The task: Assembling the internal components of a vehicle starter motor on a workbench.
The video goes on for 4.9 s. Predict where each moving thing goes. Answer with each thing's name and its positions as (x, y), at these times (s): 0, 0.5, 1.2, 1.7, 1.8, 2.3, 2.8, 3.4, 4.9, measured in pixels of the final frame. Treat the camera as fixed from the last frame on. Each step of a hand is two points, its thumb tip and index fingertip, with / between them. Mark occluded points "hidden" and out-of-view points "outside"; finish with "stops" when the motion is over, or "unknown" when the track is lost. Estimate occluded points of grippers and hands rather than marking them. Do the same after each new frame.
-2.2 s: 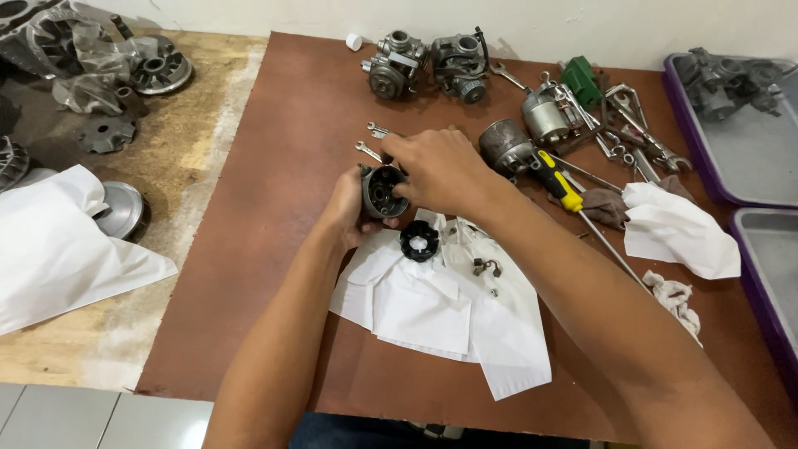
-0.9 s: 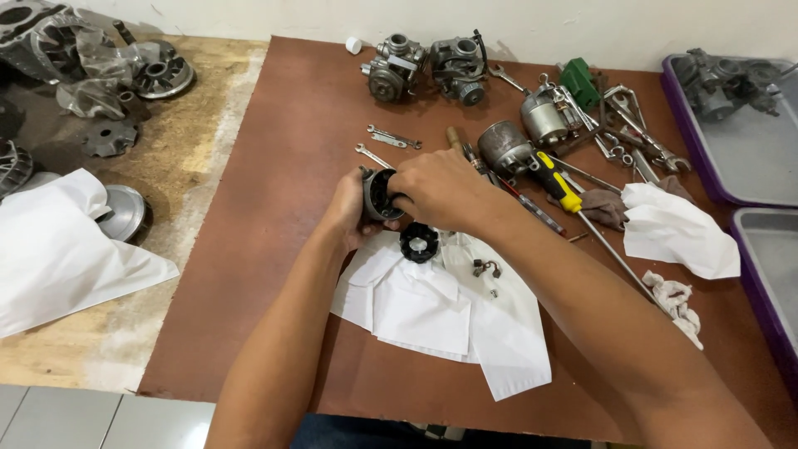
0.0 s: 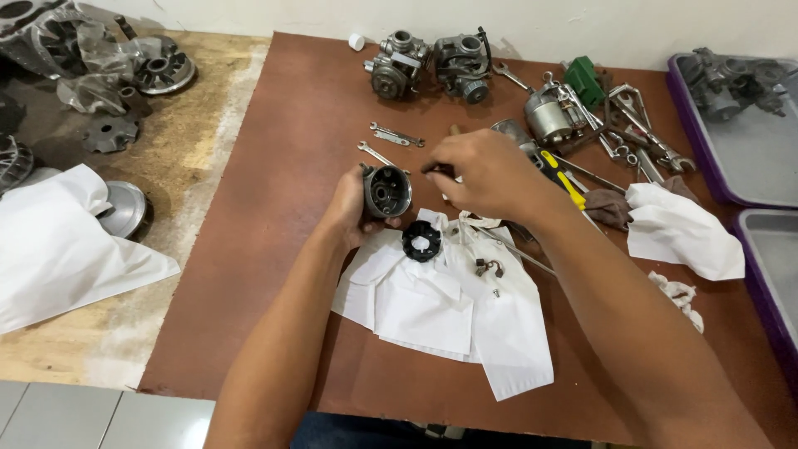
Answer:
round metal starter motor end cap: (388, 192) (376, 184) (373, 183) (371, 184) (370, 183) (371, 185) (372, 184) (374, 186) (368, 190)
small crumpled stained white tissue: (451, 187) (451, 187) (451, 187) (466, 191) (466, 190) (474, 186) stops
left hand: (374, 165)/(388, 186) (363, 158)/(379, 180) (360, 156)/(376, 178) (356, 155)/(373, 178) (356, 154)/(373, 178) (357, 156)/(375, 180) (359, 155)/(377, 180) (358, 156)/(376, 179) (364, 160)/(384, 185)
right hand: (436, 177)/(445, 176) (473, 209)/(466, 204) (490, 215)/(482, 207) (465, 190)/(465, 171) (467, 194)/(462, 174) (487, 178)/(481, 170) (505, 246)/(496, 225) (500, 227)/(493, 216) (364, 177)/(377, 184)

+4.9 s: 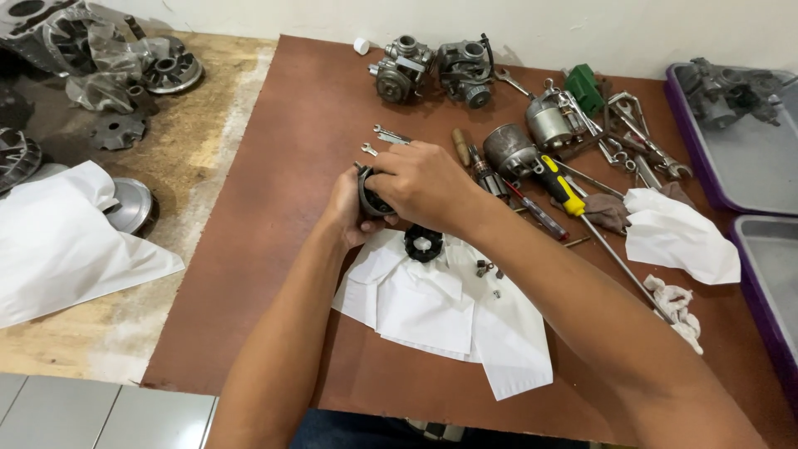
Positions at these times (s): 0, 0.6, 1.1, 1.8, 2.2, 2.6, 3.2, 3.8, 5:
right hand: (368, 180)/(380, 187) (367, 180)/(375, 187) (374, 178)/(380, 183) (378, 195)/(379, 187) (373, 186)/(378, 190) (370, 186)/(374, 191) (368, 186)/(369, 188) (374, 176)/(371, 182) (437, 261)/(426, 216)

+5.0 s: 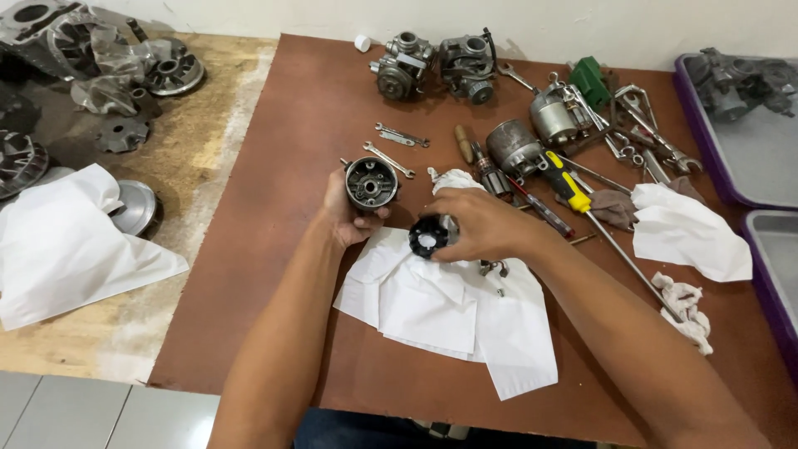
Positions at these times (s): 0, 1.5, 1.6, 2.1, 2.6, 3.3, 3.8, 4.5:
black plastic brush holder ring: (429, 237) (422, 197) (423, 197) (427, 197) (412, 188) (383, 185) stops
right hand: (438, 259)/(427, 214) (422, 218)/(426, 170) (424, 217)/(426, 170) (423, 225)/(430, 169) (394, 209)/(415, 160) (371, 199)/(409, 177) (368, 198)/(406, 177) (361, 200)/(404, 176)

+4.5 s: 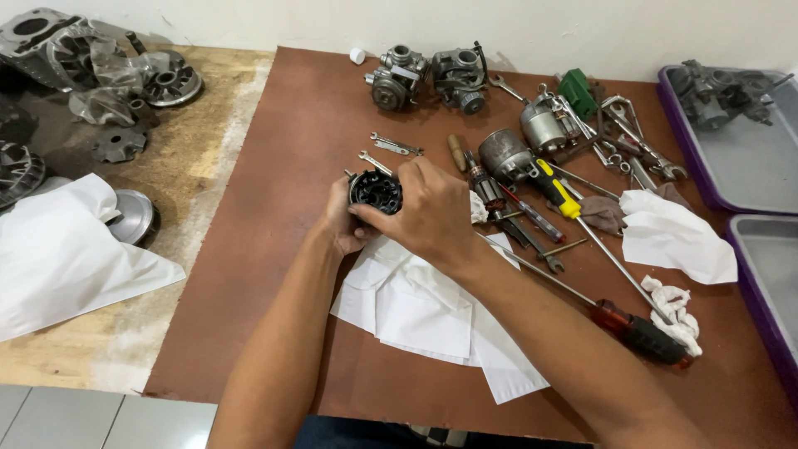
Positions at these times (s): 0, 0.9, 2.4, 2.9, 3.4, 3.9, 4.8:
black plastic brush holder ring: (377, 192) (374, 193) (376, 197) (380, 207) (380, 207) (382, 208) (375, 199)
right hand: (357, 206)/(399, 183) (368, 209)/(394, 180) (396, 184)/(394, 173) (388, 204)/(388, 187) (385, 206)/(389, 190) (379, 219)/(391, 196) (387, 218)/(387, 187)

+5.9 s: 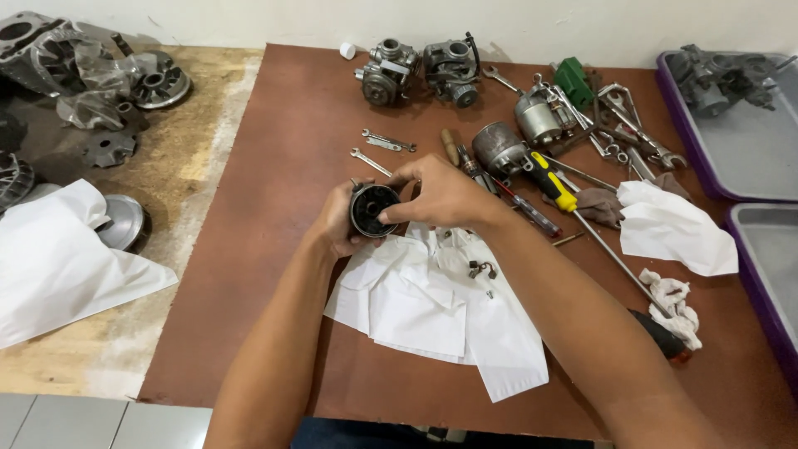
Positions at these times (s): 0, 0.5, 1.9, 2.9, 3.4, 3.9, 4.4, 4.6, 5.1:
round metal starter motor end cap: (374, 211) (377, 211) (375, 213) (373, 210) (386, 192) (393, 190) stops
black plastic brush holder ring: (374, 210) (378, 208) (377, 210) (373, 210) (386, 191) (393, 190) stops
left hand: (368, 173)/(377, 202) (368, 175)/(380, 203) (369, 176)/(375, 204) (342, 153)/(391, 193) (353, 152)/(389, 180) (382, 174)/(394, 198) (386, 180)/(394, 190) stops
right hand: (389, 216)/(388, 195) (371, 216)/(387, 197) (403, 215)/(391, 194) (391, 211)/(392, 189) (400, 194)/(407, 178) (405, 190)/(410, 180) (405, 195)/(409, 179) stops

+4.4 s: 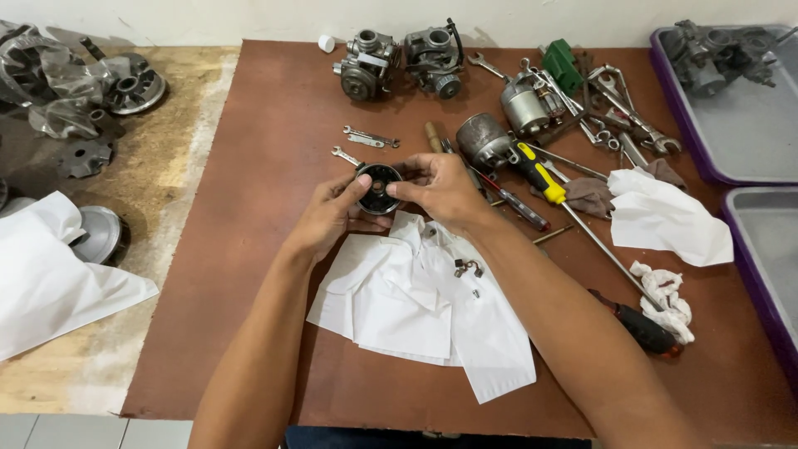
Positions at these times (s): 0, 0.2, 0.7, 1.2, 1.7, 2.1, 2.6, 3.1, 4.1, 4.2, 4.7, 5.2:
round metal starter motor end cap: (378, 190) (377, 188) (378, 191) (376, 192) (372, 194) (374, 192) (385, 202) (388, 199) (386, 205) stops
black plastic brush holder ring: (378, 188) (377, 188) (378, 190) (376, 191) (372, 193) (374, 191) (386, 202) (388, 199) (387, 204) stops
left hand: (367, 177)/(378, 186) (366, 176)/(377, 184) (367, 178)/(376, 188) (390, 217)/(379, 208) (388, 217)/(377, 204) (390, 214)/(379, 205) (397, 236)/(387, 211) (371, 195)/(387, 189) (378, 216)/(389, 207) (376, 212)/(387, 208) (374, 201)/(384, 208) (379, 215)/(389, 215)
right hand: (388, 192)/(393, 173) (390, 191)/(393, 171) (387, 194)/(391, 175) (388, 196)/(391, 179) (385, 199)/(389, 177) (386, 197)/(391, 176) (385, 217)/(387, 182) (387, 215)/(388, 177) (381, 215)/(380, 183) (379, 214)/(381, 181) (376, 215)/(377, 185) (377, 216)/(380, 190)

